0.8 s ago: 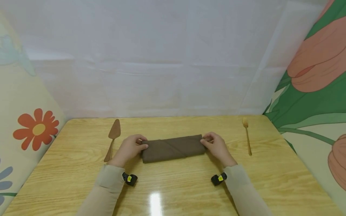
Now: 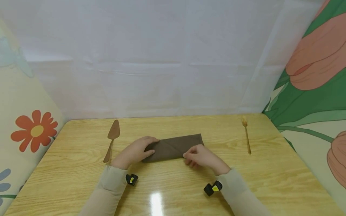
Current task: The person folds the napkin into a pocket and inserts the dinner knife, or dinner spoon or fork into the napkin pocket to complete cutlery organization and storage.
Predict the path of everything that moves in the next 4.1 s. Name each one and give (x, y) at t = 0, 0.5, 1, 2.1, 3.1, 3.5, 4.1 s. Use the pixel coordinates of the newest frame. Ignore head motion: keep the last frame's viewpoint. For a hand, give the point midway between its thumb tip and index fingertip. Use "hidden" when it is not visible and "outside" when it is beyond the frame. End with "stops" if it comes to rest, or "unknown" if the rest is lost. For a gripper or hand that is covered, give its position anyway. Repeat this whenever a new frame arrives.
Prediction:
right hand: (173, 156) (173, 147) (172, 146) (166, 150) (166, 150) (165, 151) (177, 139)

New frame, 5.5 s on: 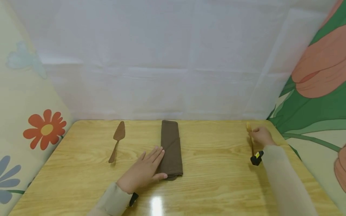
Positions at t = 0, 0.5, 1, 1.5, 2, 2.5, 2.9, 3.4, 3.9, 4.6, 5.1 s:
gold fork: (251, 138) (250, 138) (249, 138) (246, 138) (240, 138) (228, 131) (215, 128) (202, 127) (191, 125) (184, 116) (181, 119)
right hand: (239, 135) (238, 139) (237, 141) (232, 138) (225, 133) (215, 126) (203, 122) (190, 121) (180, 118) (175, 112) (171, 115)

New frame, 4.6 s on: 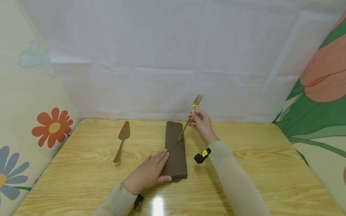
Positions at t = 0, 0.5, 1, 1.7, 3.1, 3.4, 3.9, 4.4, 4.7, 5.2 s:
gold fork: (190, 118) (186, 120) (183, 127) (179, 136) (182, 140) stops
right hand: (180, 113) (176, 116) (173, 121) (168, 130) (171, 126) (171, 129) (172, 132) (172, 134) (172, 135) (174, 131)

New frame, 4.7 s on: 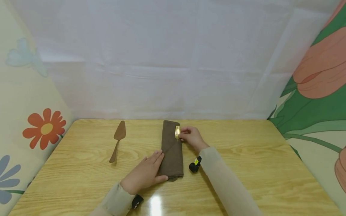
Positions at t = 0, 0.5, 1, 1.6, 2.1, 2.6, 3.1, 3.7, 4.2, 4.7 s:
right hand: (168, 133) (170, 130) (173, 143) (168, 158) (168, 161) stops

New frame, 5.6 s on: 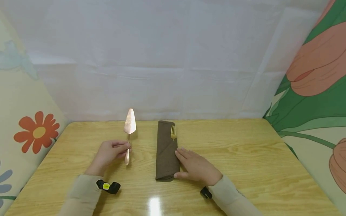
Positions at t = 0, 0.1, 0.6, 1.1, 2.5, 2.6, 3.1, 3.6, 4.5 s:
copper cake server: (129, 136) (132, 137) (144, 137) (151, 129) (163, 133) (163, 134) (162, 141) (163, 141) (164, 143)
left hand: (121, 144) (123, 145) (134, 146) (142, 139) (155, 140) (155, 141) (154, 146) stops

